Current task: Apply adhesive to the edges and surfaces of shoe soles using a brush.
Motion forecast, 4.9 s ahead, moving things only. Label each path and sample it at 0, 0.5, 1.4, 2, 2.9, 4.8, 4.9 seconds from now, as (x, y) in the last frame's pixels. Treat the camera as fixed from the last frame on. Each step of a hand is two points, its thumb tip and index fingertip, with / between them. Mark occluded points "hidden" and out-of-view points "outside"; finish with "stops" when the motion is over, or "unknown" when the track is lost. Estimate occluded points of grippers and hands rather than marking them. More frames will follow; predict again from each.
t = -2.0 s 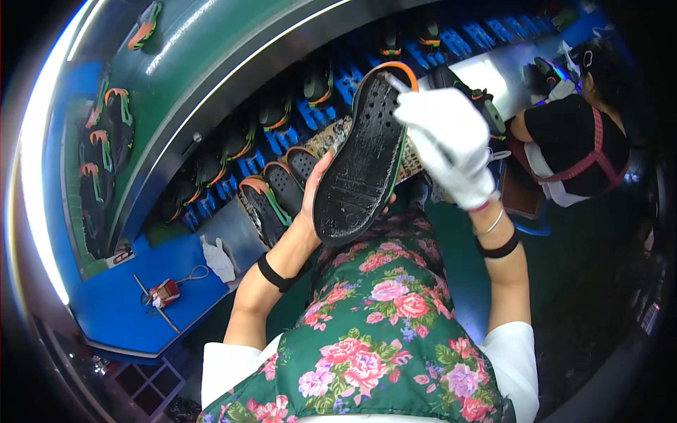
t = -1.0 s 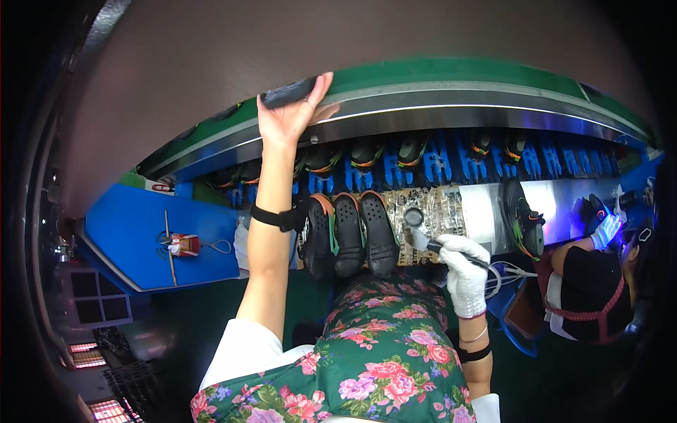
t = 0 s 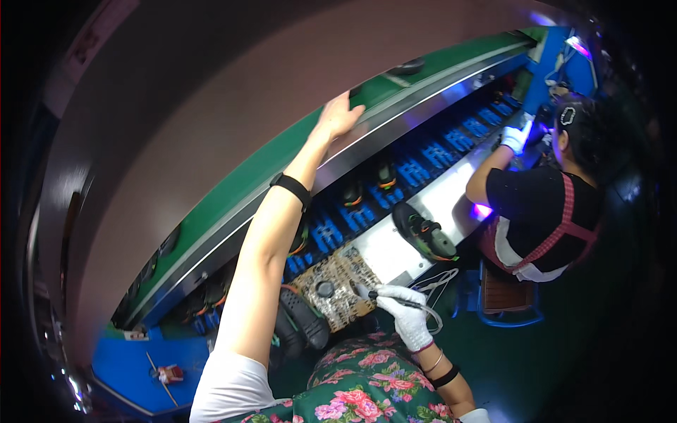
adhesive brush: (379, 296) (384, 287) (314, 311) (288, 291) (294, 291) (297, 310) (297, 312)
black sole with orange-green trim: hidden (269, 171) (315, 329) (312, 308) (307, 297) (279, 268) (278, 268)
left hand: (362, 107)/(349, 80) (212, 181)/(208, 174) (276, 311)/(331, 313) (275, 302)/(326, 289) (283, 296)/(319, 287) (244, 275)/(302, 261) (243, 274)/(301, 261)
right hand: (381, 301)/(380, 293) (387, 293)/(386, 286) (321, 318)/(318, 304) (301, 319)/(282, 306) (312, 322)/(297, 311) (312, 328)/(306, 323) (311, 330)/(305, 326)

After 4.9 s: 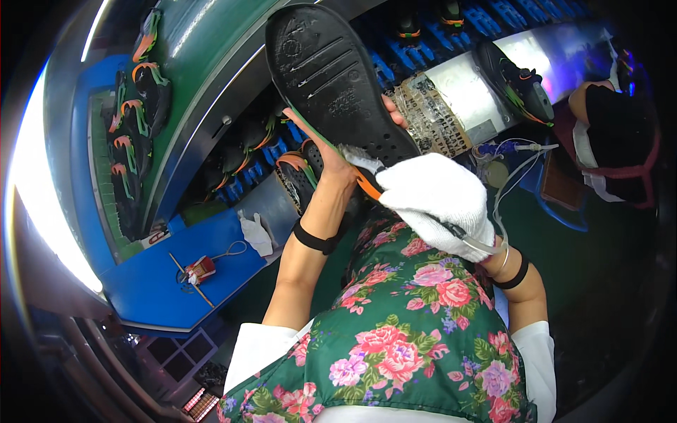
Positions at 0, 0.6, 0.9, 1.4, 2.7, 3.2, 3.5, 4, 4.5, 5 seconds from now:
adhesive brush: (381, 169) (393, 183) (397, 187) (401, 190) (429, 179) (401, 193) (389, 197) (426, 174) (430, 156) (430, 102)
black sole with orange-green trim: (334, 100) (331, 95) (326, 92) (332, 87) (358, 88) (386, 99) (422, 110) (394, 125) (385, 131) (411, 133)
left hand: (278, 119)/(373, 87) (269, 114)/(371, 89) (278, 107)/(371, 93) (265, 113)/(374, 88) (281, 102)/(393, 88) (303, 79)/(420, 85) (342, 70)/(427, 98) (369, 101)/(415, 115) (358, 131)/(396, 129) (360, 137)/(426, 127)
right hand: (403, 199)/(397, 193) (414, 208)/(410, 204) (418, 209)/(416, 201) (419, 222)/(412, 217) (443, 201)/(441, 193) (423, 224)/(412, 218) (416, 226)/(401, 224) (437, 184)/(433, 173) (444, 186)/(437, 175) (450, 155)/(434, 133)

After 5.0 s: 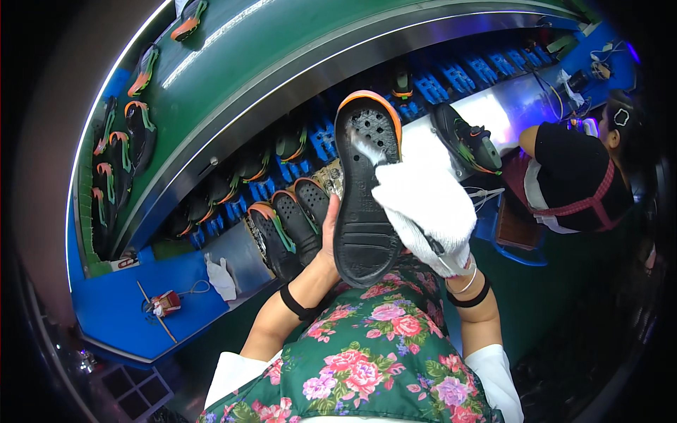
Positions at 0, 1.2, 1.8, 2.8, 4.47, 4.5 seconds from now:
adhesive brush: (381, 164) (347, 192) (351, 207) (352, 224) (350, 254) (347, 262)
black sole with orange-green trim: (367, 190) (335, 149) (321, 143) (364, 152) (354, 157) (350, 158)
left hand: (323, 193)/(379, 185) (297, 163)/(369, 143) (286, 151)/(357, 121) (304, 140)/(368, 139) (322, 156)/(370, 153) (318, 155)/(369, 151)
right hand: (396, 206)/(382, 188) (361, 233)/(350, 222) (365, 245)/(355, 240) (372, 257)/(357, 251) (372, 262)/(362, 258) (370, 272)/(361, 266)

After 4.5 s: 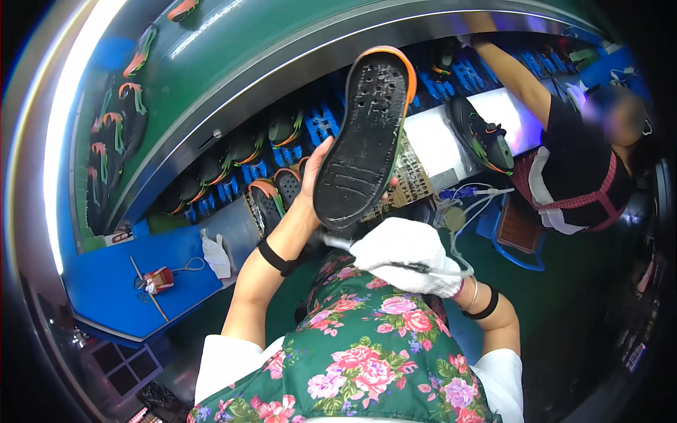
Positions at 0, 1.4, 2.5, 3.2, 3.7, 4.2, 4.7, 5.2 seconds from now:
adhesive brush: (353, 249) (377, 215) (444, 181) (354, 190) (328, 143) (339, 140) (306, 197) (327, 193)
black sole with orange-green trim: (364, 140) (145, 98) stops
black sole with orange-green trim: hidden outside (268, 67) (343, 220) (333, 190) (349, 189) (326, 173) (326, 172)
left hand: (330, 133)/(382, 135) (161, 127)/(186, 92) (166, 89)/(168, 68) (290, 189)/(359, 194) (278, 182)/(337, 157) (292, 175)/(360, 156) (289, 184)/(339, 158) (271, 166)/(346, 153)
right hand: (377, 260)/(368, 254) (383, 218)/(378, 205) (448, 195)/(448, 188) (364, 204)/(361, 186) (353, 186)/(334, 162) (355, 200)/(342, 179) (340, 231)/(319, 213) (344, 236)/(328, 228)

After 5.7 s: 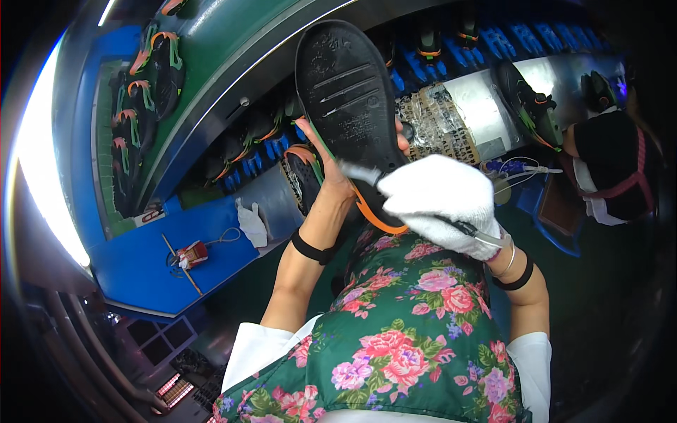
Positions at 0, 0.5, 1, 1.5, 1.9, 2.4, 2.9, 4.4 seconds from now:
adhesive brush: (379, 181) (380, 186) (393, 183) (396, 186) (389, 187) (417, 177) (421, 178) (444, 137)
black sole with orange-green trim: (352, 122) (343, 103) (335, 97) (328, 88) (338, 86) (335, 87) (354, 83) (422, 138)
left hand: (289, 124)/(387, 105) (274, 114)/(376, 85) (263, 115)/(371, 75) (259, 115)/(369, 69) (261, 109)/(369, 62) (260, 108)/(373, 64) (264, 96)/(395, 59) (407, 129)/(436, 125)
right hand: (403, 212)/(393, 202) (405, 218)/(396, 212) (414, 213)/(409, 206) (416, 216)/(407, 207) (409, 223)/(402, 218) (435, 202)/(435, 195) (432, 210)/(430, 200) (462, 150)/(457, 141)

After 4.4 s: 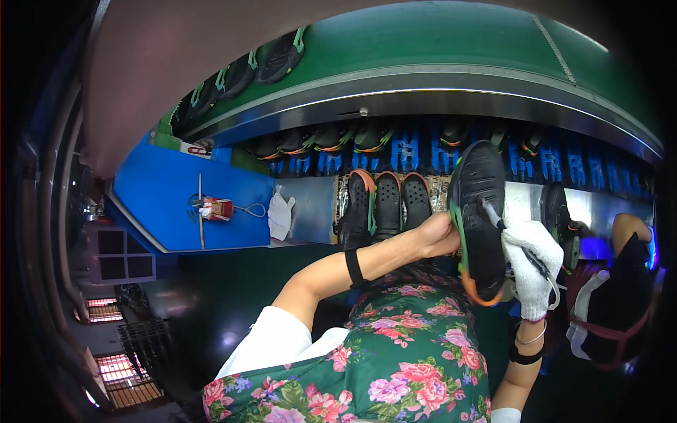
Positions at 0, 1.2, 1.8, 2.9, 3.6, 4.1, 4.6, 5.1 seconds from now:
adhesive brush: (502, 227) (499, 212) (482, 218) (488, 233) (477, 241) (459, 264) (475, 266) (539, 210)
black sole with orange-green trim: (478, 220) (483, 217) (475, 183) (477, 156) (508, 191) (526, 216) (507, 192) (490, 212)
left hand: (471, 208)/(492, 215) (448, 211)/(488, 227) (449, 174)/(492, 192) (447, 140)/(510, 158) (479, 155)/(518, 187) (486, 174)/(507, 198) (483, 171)/(504, 192) (465, 181)/(498, 205)
right hand: (510, 242)/(511, 235) (496, 257)/(500, 233) (484, 255)/(487, 238) (478, 269)/(481, 262) (473, 275)/(473, 268) (460, 301)/(456, 290) (485, 277)/(489, 271) (525, 248)/(523, 235)

